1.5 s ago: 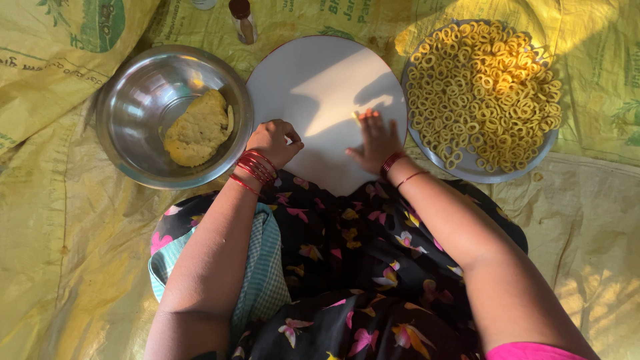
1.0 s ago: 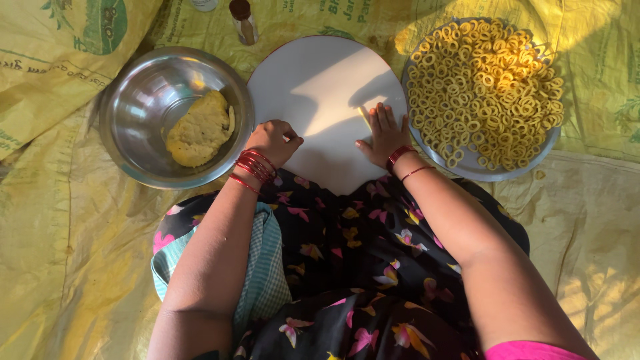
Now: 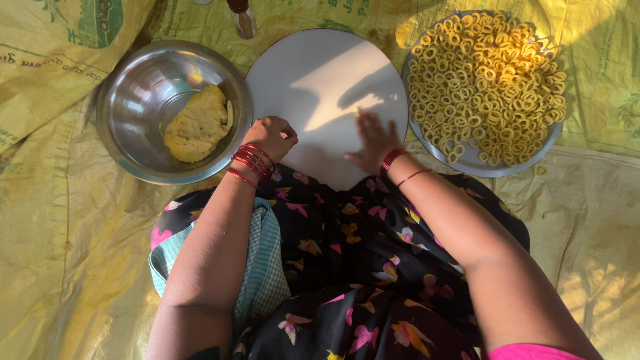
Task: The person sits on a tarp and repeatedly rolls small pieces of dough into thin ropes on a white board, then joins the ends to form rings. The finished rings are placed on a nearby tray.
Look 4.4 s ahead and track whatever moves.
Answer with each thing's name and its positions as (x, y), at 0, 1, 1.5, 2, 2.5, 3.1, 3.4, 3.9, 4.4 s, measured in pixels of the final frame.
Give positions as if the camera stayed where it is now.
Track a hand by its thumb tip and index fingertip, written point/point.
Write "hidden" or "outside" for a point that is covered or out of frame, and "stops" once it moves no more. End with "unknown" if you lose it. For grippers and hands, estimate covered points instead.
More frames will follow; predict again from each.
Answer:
small yellow dough piece: (361, 116) (344, 135) (350, 137) (326, 164) (332, 141) (328, 138) (325, 137) (331, 148) (327, 145)
left hand: (295, 142)/(293, 139) (305, 140)/(302, 137) (307, 140)/(303, 138) (322, 138)/(330, 163) (321, 148)/(324, 153) (319, 138)/(324, 139) (317, 136)/(321, 135) (321, 146)/(329, 146) (315, 136)/(328, 140)
right hand: (347, 156)/(359, 116) (347, 140)/(351, 139) (358, 147)/(361, 147) (336, 159)/(334, 157) (345, 142)/(340, 134) (335, 143)/(335, 135) (333, 145)/(333, 140) (329, 155)/(336, 133) (333, 154)/(338, 127)

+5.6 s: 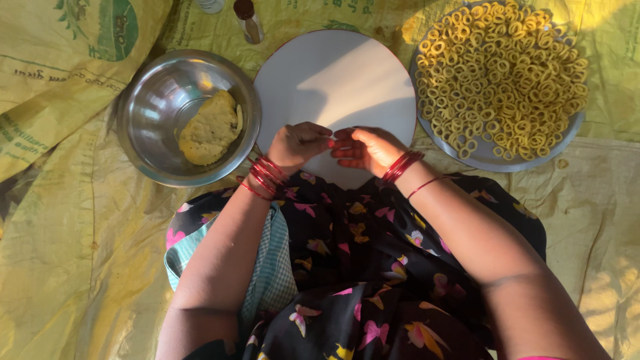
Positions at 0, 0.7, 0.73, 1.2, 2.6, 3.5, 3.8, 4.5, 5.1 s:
small yellow dough piece: (333, 139) (346, 140) (351, 135) hidden hidden hidden hidden hidden hidden
short yellow dough strip: (239, 118) (239, 118) (239, 118) (239, 118) hidden (336, 126) (337, 130) hidden hidden
left hand: (329, 142)/(332, 137) (294, 98)/(305, 115) (293, 98)/(304, 116) (297, 109)/(302, 120) (240, 108)/(234, 103) (310, 127)/(308, 118) (313, 136)/(309, 131) (313, 135)/(307, 128) (304, 139)/(299, 131)
right hand: (350, 132)/(338, 135) (357, 121)/(346, 122) (362, 115)/(354, 117) (376, 131)/(396, 111) (352, 179)/(362, 153) (350, 128)/(355, 99) (348, 137)/(341, 125) (337, 156)/(346, 124) (327, 171)/(326, 139)

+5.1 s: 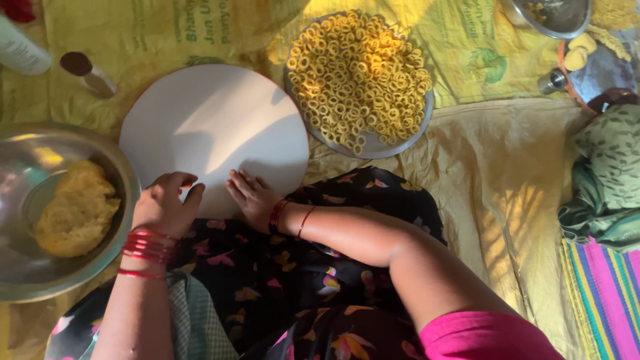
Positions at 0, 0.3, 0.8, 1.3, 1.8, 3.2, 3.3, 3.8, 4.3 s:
short yellow dough strip: hidden (243, 167) (245, 166) (243, 161) hidden hidden hidden hidden (210, 169)
right hand: (239, 209)/(228, 178) (239, 189)/(244, 153) (239, 185)/(243, 147) (244, 184)/(244, 145) (239, 187)/(240, 148) (231, 203)/(218, 168) (234, 189)/(230, 152) (237, 190)/(231, 153) (229, 208)/(213, 178)

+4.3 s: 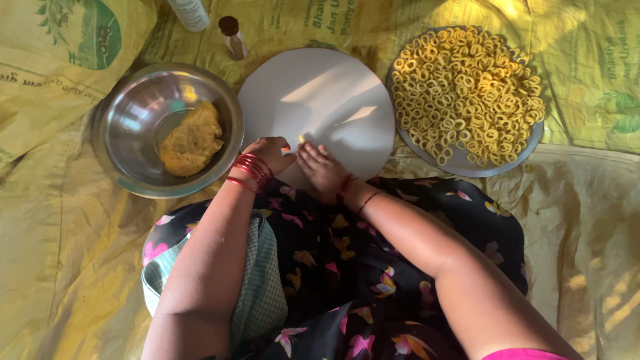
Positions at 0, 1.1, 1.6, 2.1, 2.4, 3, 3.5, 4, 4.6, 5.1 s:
short yellow dough strip: (302, 141) (313, 168) (327, 157) (331, 157) (331, 157) (332, 146) (330, 146) (329, 147) (325, 141) (335, 130)
left hand: (295, 157)/(287, 147) (266, 200)/(261, 198) (251, 191)/(242, 192) (253, 186)/(243, 186) (259, 179)/(247, 177) (263, 170)/(253, 173) (262, 177)/(254, 177) (262, 176)/(256, 178) (266, 187)/(262, 184) (266, 186)/(261, 185)
right hand: (304, 182)/(301, 151) (319, 198)/(314, 174) (331, 188)/(326, 167) (344, 178)/(342, 161) (350, 180)/(359, 147) (324, 185)/(333, 154) (318, 181)/(334, 149) (311, 187)/(328, 154) (306, 170)/(332, 138) (320, 149)/(345, 119)

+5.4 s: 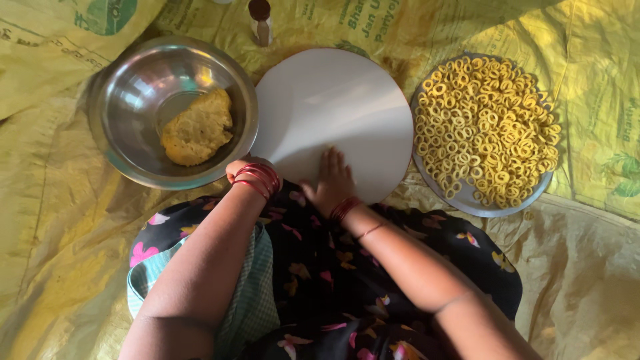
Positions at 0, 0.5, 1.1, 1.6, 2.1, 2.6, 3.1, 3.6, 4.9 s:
short yellow dough strip: (326, 153) (354, 133) (361, 131) (355, 142) (349, 153) (343, 164) (346, 138) (351, 135) (336, 161)
right hand: (304, 182)/(329, 152) (332, 154)/(361, 127) (340, 145)/(370, 121) (337, 145)/(358, 121) (308, 165)/(330, 138) (298, 179)/(320, 148) (325, 153)/(356, 129) (337, 147)/(361, 128) (313, 195)/(334, 169)

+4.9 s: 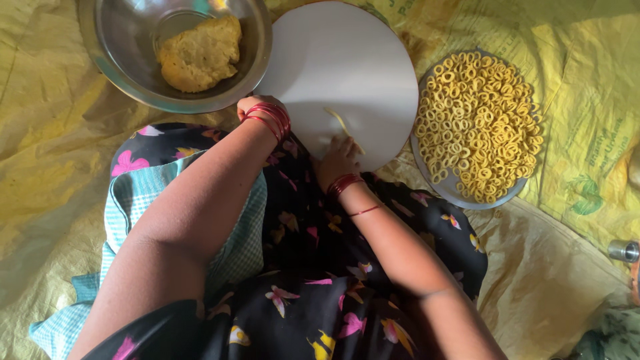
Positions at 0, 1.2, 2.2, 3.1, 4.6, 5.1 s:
short yellow dough strip: (344, 128) (341, 118) (335, 122) (347, 105) (361, 97) (356, 103)
right hand: (313, 157)/(340, 136) (366, 122)/(386, 103) (310, 153)/(340, 132) (336, 124)/(368, 101) (343, 123)/(373, 102) (338, 135)/(369, 114)

